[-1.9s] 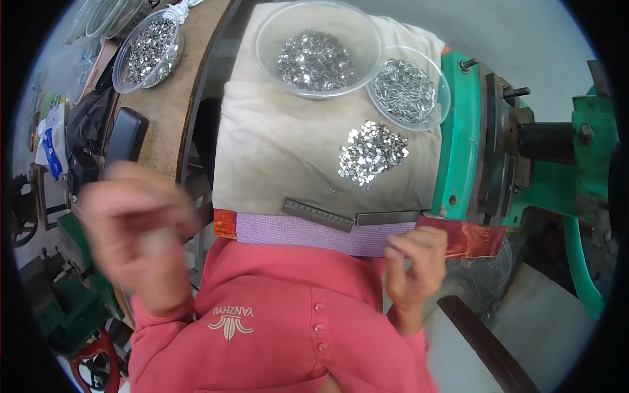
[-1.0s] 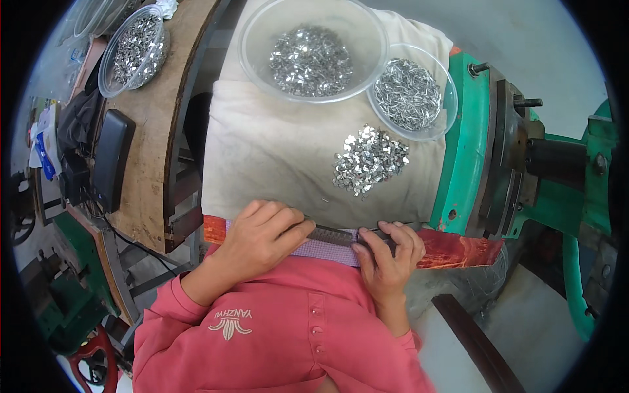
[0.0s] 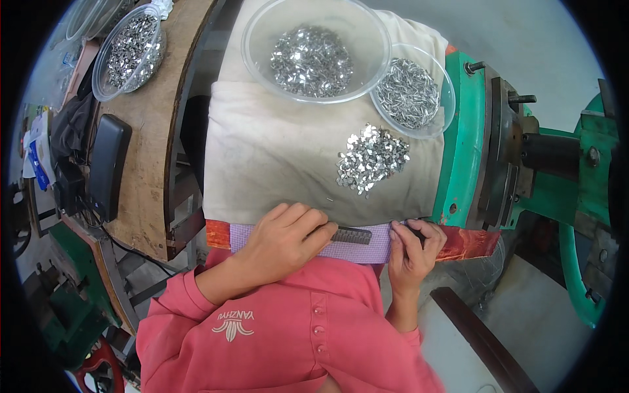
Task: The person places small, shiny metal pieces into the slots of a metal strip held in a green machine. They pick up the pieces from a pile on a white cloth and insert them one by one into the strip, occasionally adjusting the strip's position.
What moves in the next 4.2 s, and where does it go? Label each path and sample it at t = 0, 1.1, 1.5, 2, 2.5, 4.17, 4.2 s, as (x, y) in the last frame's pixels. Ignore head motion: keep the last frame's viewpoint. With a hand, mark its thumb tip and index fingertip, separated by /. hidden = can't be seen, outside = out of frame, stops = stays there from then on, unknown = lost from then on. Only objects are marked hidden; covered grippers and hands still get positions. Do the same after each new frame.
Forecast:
left hand: (325, 245)/(331, 229) (321, 196)/(322, 190) (368, 152)/(374, 145) (273, 240)/(268, 231) (402, 136)/(411, 126) (318, 200)/(321, 193) (313, 202)/(316, 194)
right hand: (389, 231)/(394, 224) (359, 206)/(361, 196) (348, 210)/(351, 201) (339, 209)/(345, 204) (338, 203)/(343, 196) (353, 210)/(354, 201) (351, 209)/(352, 201)

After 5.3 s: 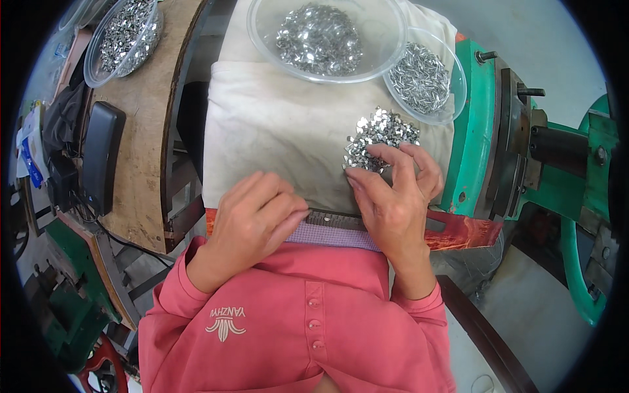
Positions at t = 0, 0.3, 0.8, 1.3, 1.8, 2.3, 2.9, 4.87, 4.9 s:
left hand: (299, 213)/(296, 207) (306, 229)/(305, 217) (303, 226)/(305, 219) (306, 226)/(308, 215) (305, 226)/(305, 221) (311, 231)/(308, 217) (322, 232)/(323, 217) (330, 230)/(329, 219) (331, 230)/(330, 220)
right hand: (355, 183)/(356, 174) (349, 179)/(351, 175) (353, 214)/(356, 207) (351, 186)/(355, 182) (352, 223)/(356, 216) (339, 170)/(343, 165) (351, 223)/(357, 220) (368, 215)/(372, 211) (371, 213)/(375, 208)

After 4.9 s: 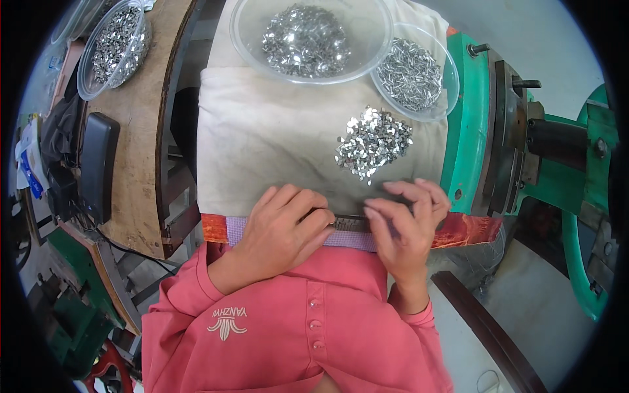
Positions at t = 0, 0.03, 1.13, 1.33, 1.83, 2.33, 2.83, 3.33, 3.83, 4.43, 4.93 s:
left hand: (326, 231)/(324, 220) (326, 231)/(324, 221) (322, 177)/(328, 167) (331, 170)/(335, 161) (327, 176)/(325, 170) (309, 188)/(306, 183) (318, 229)/(318, 223) (320, 230)/(317, 221) (318, 235)/(312, 222) (308, 228)/(303, 219) (309, 231)/(309, 215)
right hand: (364, 215)/(366, 211) (367, 213)/(370, 208) (359, 195)/(359, 191) (364, 195)/(366, 189) (360, 223)/(364, 216) (372, 190)/(375, 181) (372, 195)/(380, 189) (362, 214)/(369, 209) (371, 189)/(377, 182) (370, 194)/(377, 191) (365, 217)/(370, 212)

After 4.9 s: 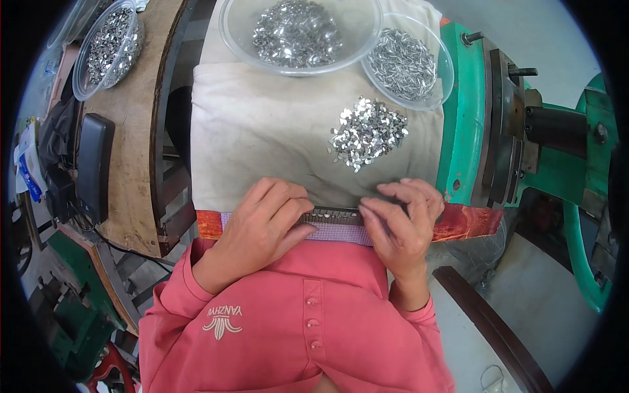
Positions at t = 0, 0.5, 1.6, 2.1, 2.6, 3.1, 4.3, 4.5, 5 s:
left hand: (305, 226)/(304, 209) (298, 227)/(297, 210) (335, 225)/(338, 217) (293, 178)/(286, 175) (295, 178)/(296, 166) (289, 179)/(291, 164) (295, 176)/(294, 167) (294, 178)/(295, 172) (328, 225)/(331, 219)
right hand: (362, 211)/(366, 205) (355, 179)/(359, 173) (369, 181)/(373, 172) (365, 178)/(367, 171) (369, 210)/(374, 207) (359, 228)/(363, 221) (359, 177)/(360, 172) (360, 184)/(362, 178) (362, 225)/(367, 221)

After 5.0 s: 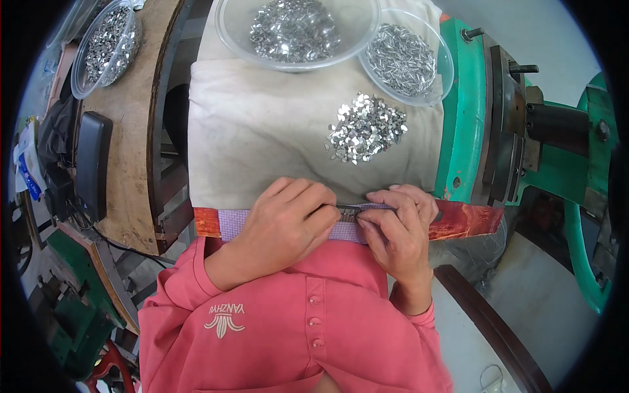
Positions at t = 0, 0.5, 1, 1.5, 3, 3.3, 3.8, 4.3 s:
slotted dark metal strip: (344, 213) (344, 213) (333, 214) (324, 211) (332, 213) (322, 213) (325, 212) (332, 212)
left hand: (326, 223)/(329, 216) (332, 226)/(334, 212) (325, 227)/(325, 209) (313, 222)/(313, 203) (320, 224)/(320, 210) (316, 224)/(313, 206) (312, 218)/(308, 209) (321, 220)/(318, 211)
right hand: (361, 222)/(366, 219) (359, 224)/(364, 218) (358, 223)/(361, 216) (356, 219)/(359, 213) (354, 221)/(351, 217) (346, 224)/(342, 220) (350, 218)/(349, 213) (372, 224)/(375, 217)

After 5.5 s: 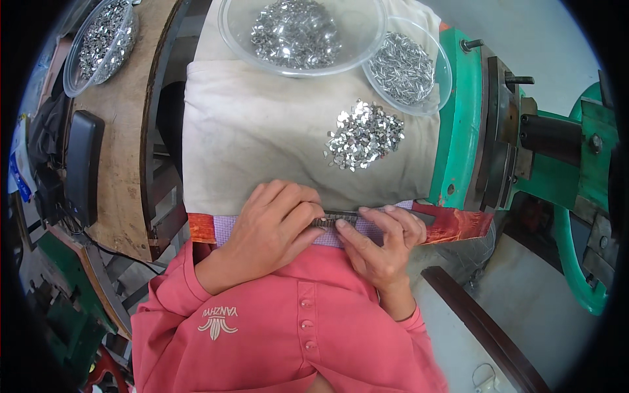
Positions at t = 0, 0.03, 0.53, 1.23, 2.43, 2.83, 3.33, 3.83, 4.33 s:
slotted dark metal strip: (327, 220) (327, 220) (310, 217) stops
left hand: (316, 234)/(314, 215) (314, 234)/(312, 214) (291, 229)/(288, 211) stops
right hand: (345, 235)/(339, 224) (345, 235)/(339, 224) (326, 223)/(330, 222) (342, 234)/(343, 227) (330, 226)/(332, 223) (333, 230)/(333, 225) (330, 227)/(333, 225) (352, 222)/(354, 217) (331, 225)/(333, 221)

